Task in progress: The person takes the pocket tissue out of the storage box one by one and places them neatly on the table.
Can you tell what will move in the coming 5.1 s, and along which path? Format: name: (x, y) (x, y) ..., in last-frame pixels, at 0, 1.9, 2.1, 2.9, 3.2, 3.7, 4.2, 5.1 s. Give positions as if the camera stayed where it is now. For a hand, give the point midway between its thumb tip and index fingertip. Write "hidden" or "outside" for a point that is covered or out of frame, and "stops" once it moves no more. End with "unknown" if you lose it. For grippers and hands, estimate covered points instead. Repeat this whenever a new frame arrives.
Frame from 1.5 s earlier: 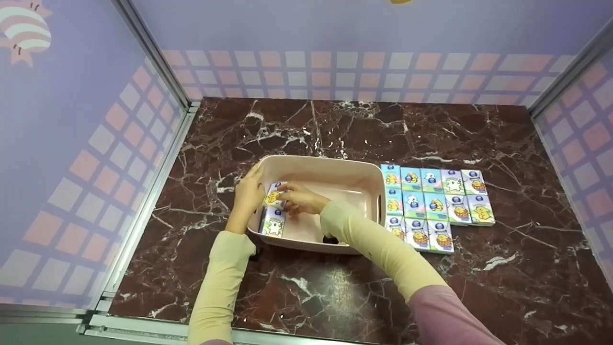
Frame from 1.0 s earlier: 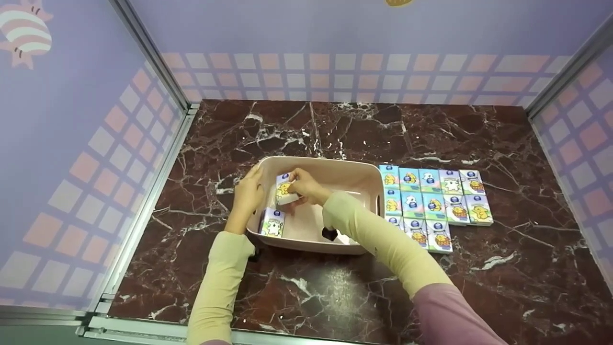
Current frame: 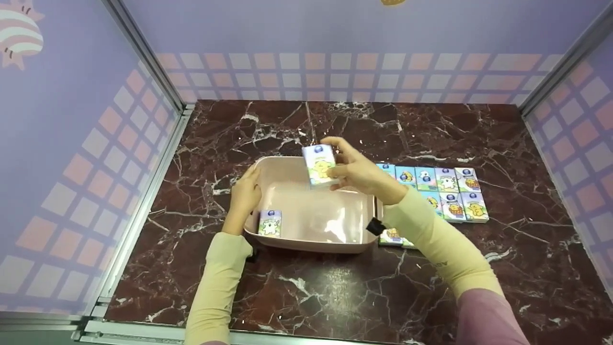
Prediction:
purple tissue pack with yellow cartoon: (320, 165) hidden (461, 235) stops

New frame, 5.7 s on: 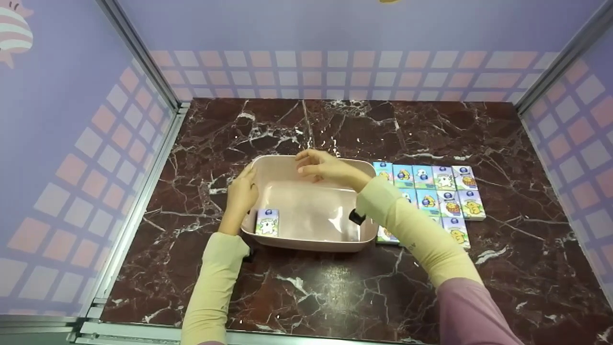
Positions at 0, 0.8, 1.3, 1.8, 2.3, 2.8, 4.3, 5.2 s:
purple tissue pack with white cartoon: (267, 222) (267, 222) (267, 222) (271, 224) (271, 226) (287, 206) (398, 187) (466, 214)
right hand: (294, 163) (275, 195) unknown

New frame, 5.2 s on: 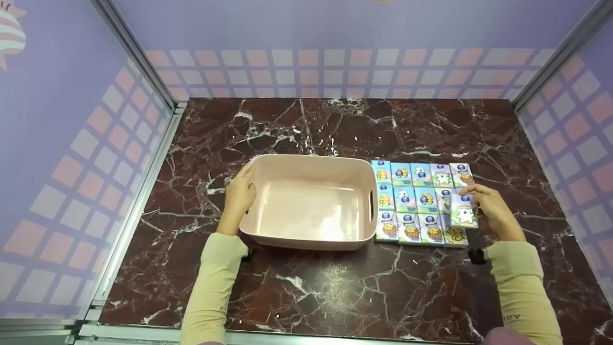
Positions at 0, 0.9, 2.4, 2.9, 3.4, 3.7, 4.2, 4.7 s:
purple tissue pack with white cartoon: (464, 211) (479, 232) stops
right hand: (461, 193) (477, 216) (479, 217) (456, 172) (440, 165) (441, 166) (442, 167) (434, 152)

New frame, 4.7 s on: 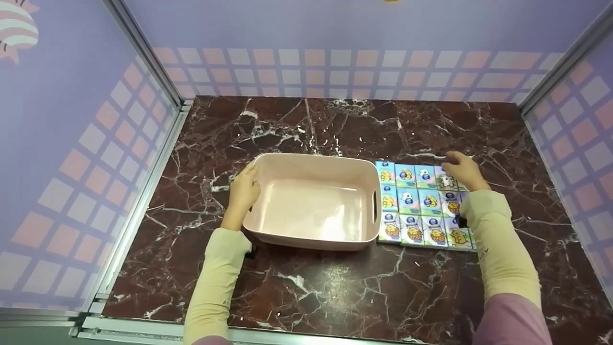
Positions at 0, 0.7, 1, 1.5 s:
right hand: (439, 154) (379, 178) (374, 183) (374, 180)

